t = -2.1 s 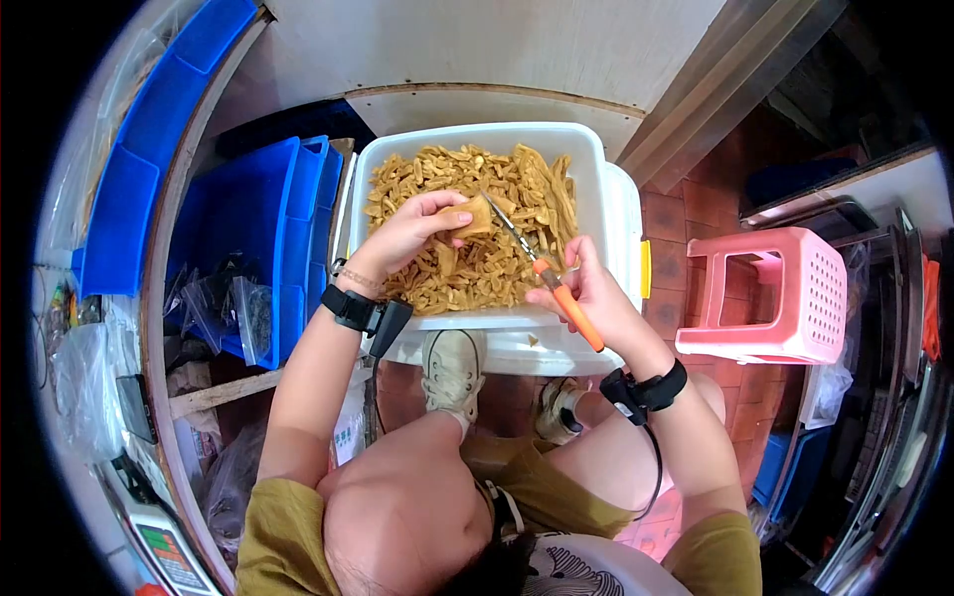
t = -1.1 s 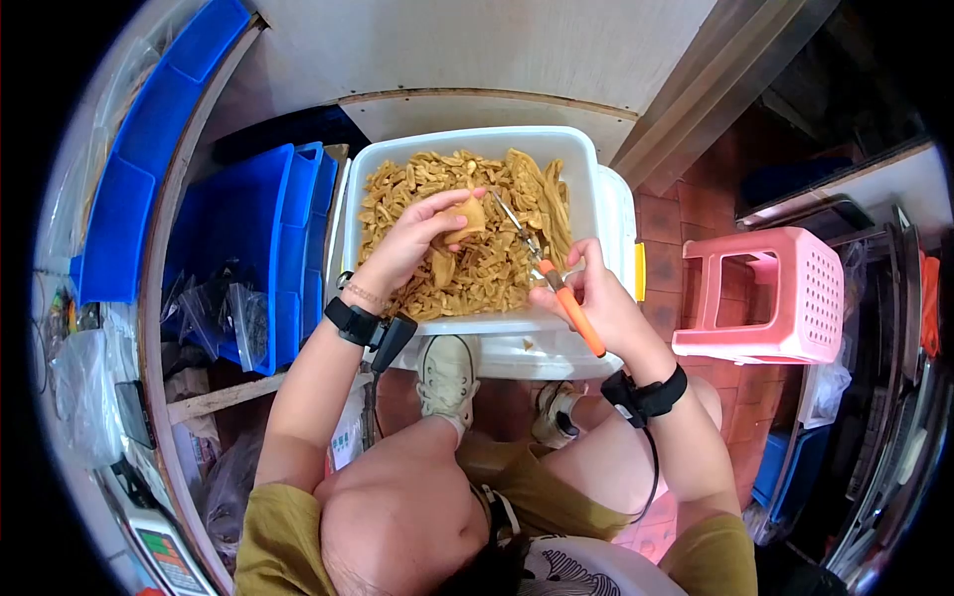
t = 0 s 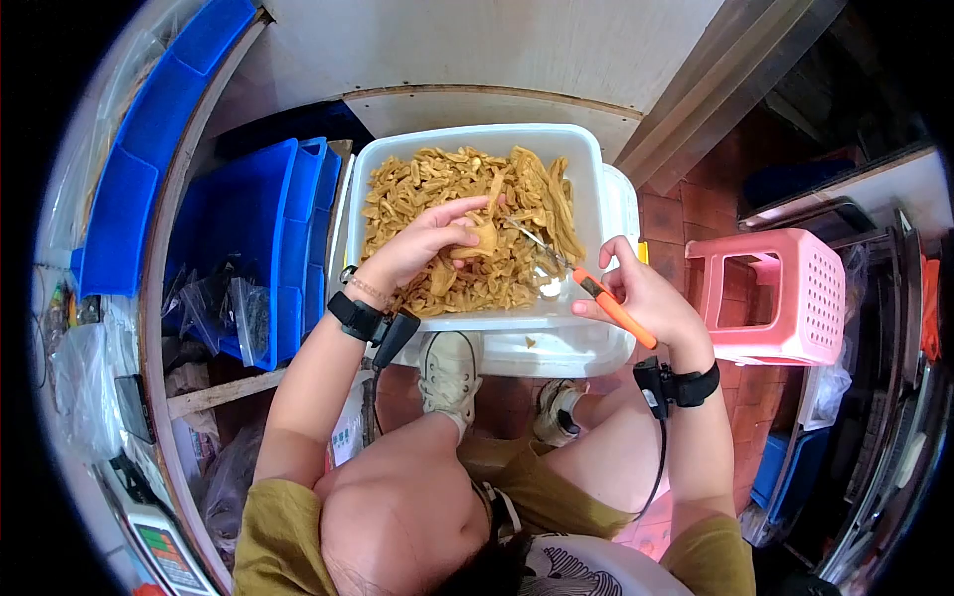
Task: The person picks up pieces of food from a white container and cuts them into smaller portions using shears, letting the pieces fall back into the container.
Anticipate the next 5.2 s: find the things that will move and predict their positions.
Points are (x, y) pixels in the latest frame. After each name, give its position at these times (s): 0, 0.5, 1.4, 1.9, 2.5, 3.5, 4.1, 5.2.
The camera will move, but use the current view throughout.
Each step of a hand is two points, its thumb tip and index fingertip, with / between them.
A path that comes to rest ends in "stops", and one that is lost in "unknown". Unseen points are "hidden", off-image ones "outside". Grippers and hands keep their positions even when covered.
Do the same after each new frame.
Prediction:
orange-handled shears: (578, 276) (572, 276) (557, 264) (550, 261) (551, 263) (550, 268) stops
tan piece of dried food: (477, 238) (478, 246) (480, 208) (472, 204) (477, 213) (467, 201) (480, 215) (474, 220)
left hand: (478, 231)/(495, 194) (483, 239)/(503, 198) (495, 208)/(493, 193) (485, 194)/(486, 181) (500, 213)/(502, 203) (467, 184)/(476, 183) (498, 213)/(484, 193) (486, 226)/(462, 195)
right hand: (572, 307)/(606, 267) (565, 306)/(602, 263) (546, 291)/(587, 253) (534, 285)/(577, 252) (536, 287)/(583, 254) (541, 298)/(587, 258) (529, 291)/(574, 257) (528, 289)/(575, 262)

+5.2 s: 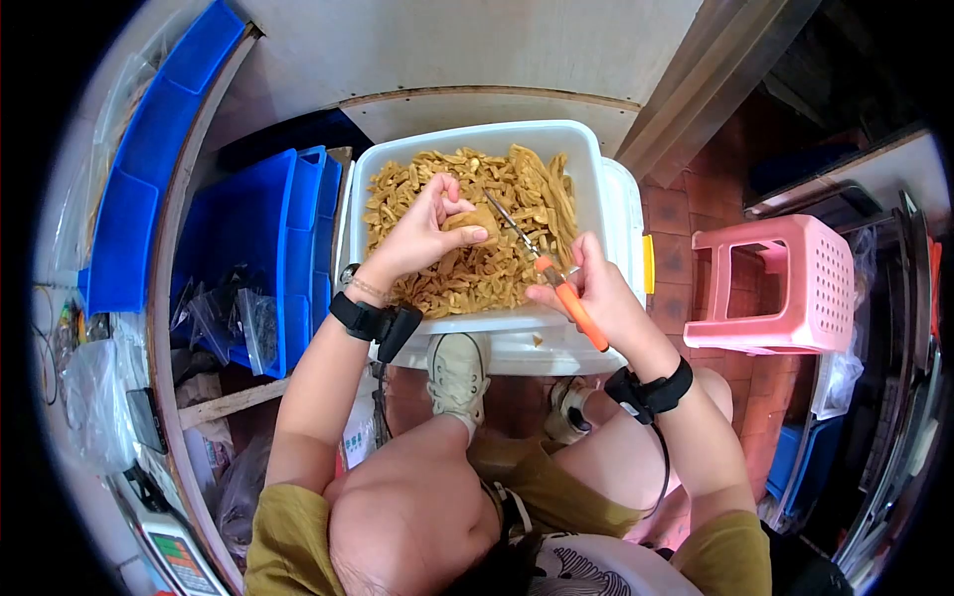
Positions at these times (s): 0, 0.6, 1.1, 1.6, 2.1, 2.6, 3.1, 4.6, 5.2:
tan piece of dried food: (471, 222) (465, 208) (468, 205) (467, 202) (474, 203) (481, 204) (491, 217) (493, 220) (468, 238)
left hand: (484, 227)/(459, 198) (476, 205)/(462, 179) (480, 206)/(456, 168) (480, 202)/(454, 167) (488, 199)/(497, 193) (494, 202)/(502, 196) (505, 220)/(511, 225) (501, 217)/(499, 213) (490, 216)/(486, 215)

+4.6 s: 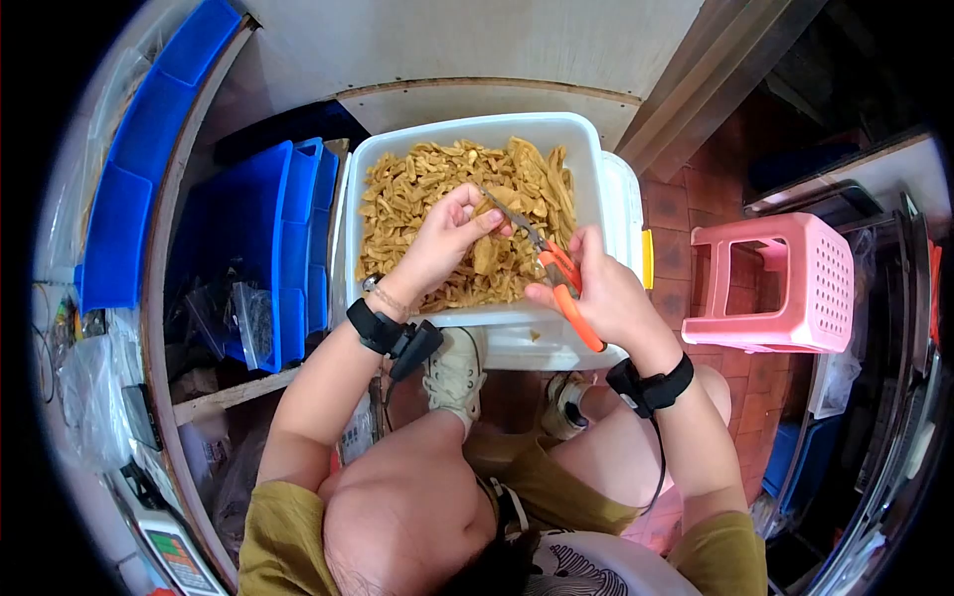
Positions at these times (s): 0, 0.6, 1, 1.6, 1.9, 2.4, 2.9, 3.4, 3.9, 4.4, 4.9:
tan piece of dried food: (490, 213) (465, 230) (462, 230) (458, 204) (473, 220) (473, 230) (462, 222) (473, 230) (457, 198) (481, 218) (477, 214)
left hand: (499, 210)/(497, 205) (487, 209)/(484, 207) (488, 210)/(491, 210) (458, 190)/(457, 174) (469, 198)/(463, 181) (483, 206)/(481, 199) (475, 192)/(474, 185) (494, 209)/(489, 199) (459, 180)/(461, 171) (484, 196)/(472, 181) (487, 191)/(470, 176)

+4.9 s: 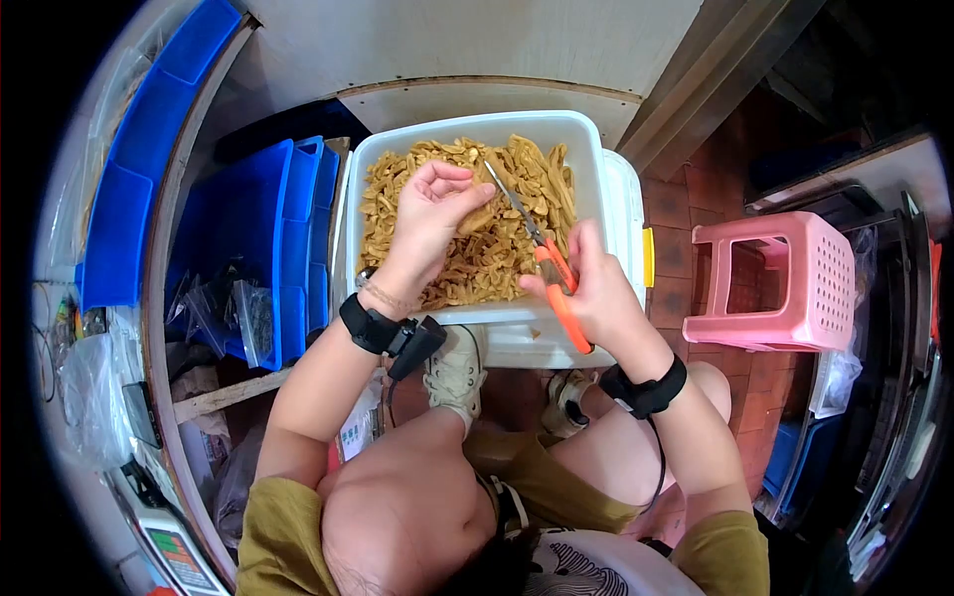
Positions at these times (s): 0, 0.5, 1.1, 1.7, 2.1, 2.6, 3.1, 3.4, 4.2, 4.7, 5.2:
orange-handled shears: (544, 252) (546, 249) (548, 241) (550, 204) (574, 191) (555, 217) (542, 239) (545, 244) (548, 252) stops
tan piece of dried food: (477, 212) (491, 207) (473, 198) (523, 224) (531, 239) (485, 200) (452, 178) (478, 196) (489, 211) (479, 207) (473, 191)
left hand: (487, 188)/(470, 173) (507, 213)/(489, 191) (468, 186)/(461, 175) (521, 226)/(509, 204) (513, 215)/(514, 205) (489, 201)/(491, 194) (457, 175)/(467, 165) (493, 194)/(493, 189) (506, 215)/(502, 210) (492, 207)/(491, 204) (480, 188)/(472, 173)
right hand: (522, 280)/(572, 245) (523, 277)/(571, 242) (526, 271)/(581, 239) (546, 235)/(588, 208) (561, 237)/(600, 205) (554, 250)/(596, 212) (534, 280)/(579, 234) (526, 279)/(573, 238) (527, 284)/(577, 246) (522, 279)/(581, 243) (520, 286)/(577, 248)

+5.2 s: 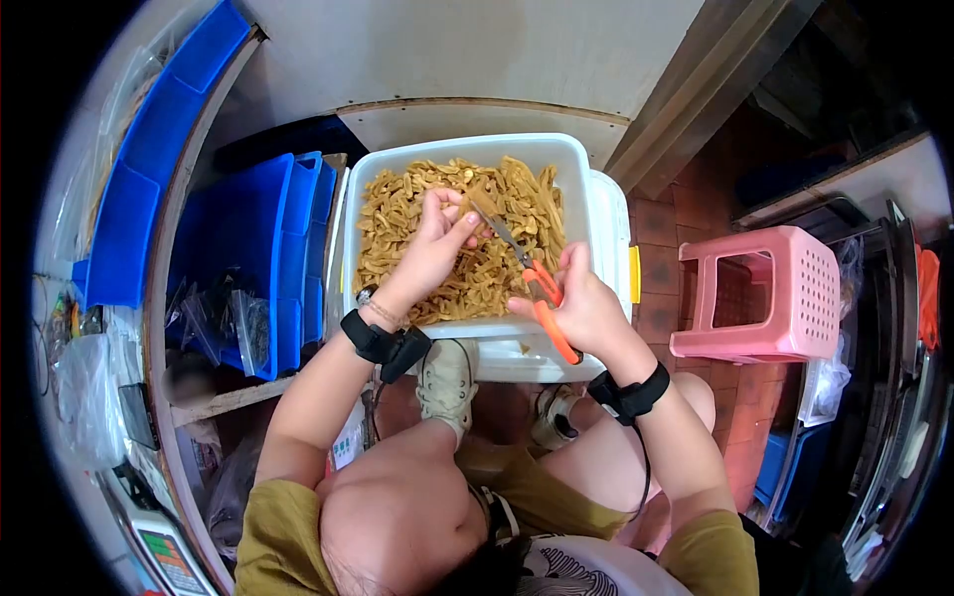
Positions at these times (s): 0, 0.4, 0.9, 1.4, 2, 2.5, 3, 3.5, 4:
tan piece of dried food: (468, 210) (488, 229) (485, 235) (473, 212) (474, 209) (478, 215) (493, 233) (473, 201) (474, 205)
left hand: (475, 208)/(468, 194) (501, 234)/(483, 219) (497, 240)/(476, 226) (478, 215)/(461, 203) (476, 210)/(473, 200) (485, 214)/(454, 205) (504, 237)/(472, 218) (469, 210)/(462, 196) (473, 209)/(467, 196)

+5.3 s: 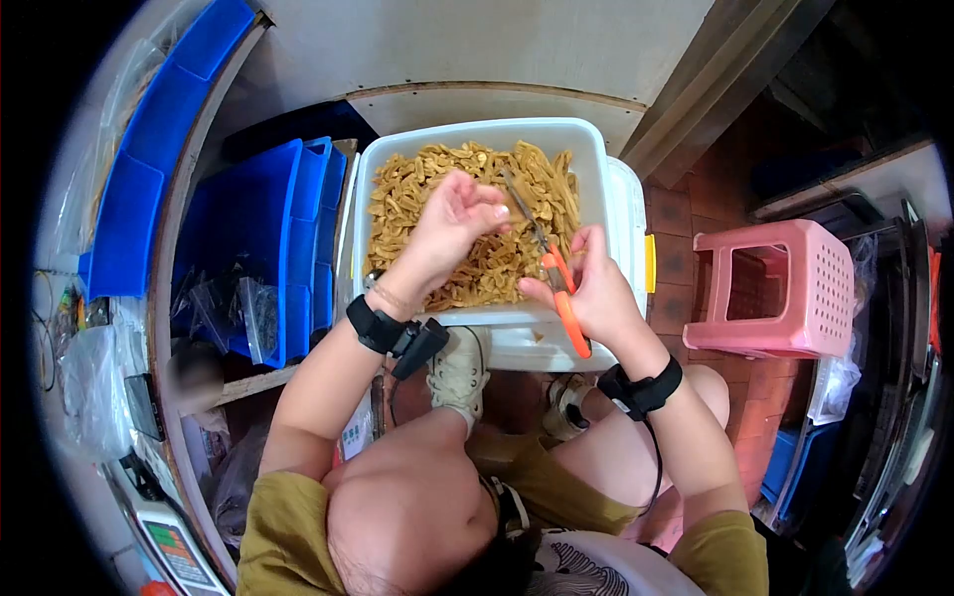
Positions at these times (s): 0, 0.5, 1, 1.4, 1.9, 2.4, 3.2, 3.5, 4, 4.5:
tan piece of dried food: (502, 206) (495, 202) (492, 197) (510, 210) (492, 199) (488, 191) (503, 211) (498, 207) (504, 225) (488, 199)
left hand: (498, 200)/(473, 190) (493, 204)/(471, 196) (485, 195)/(458, 192) (509, 208)/(482, 198) (490, 200)/(457, 189) (485, 194)/(453, 181) (502, 211)/(478, 200) (499, 210)/(474, 197) (508, 226)/(482, 211) (483, 200)/(463, 196)

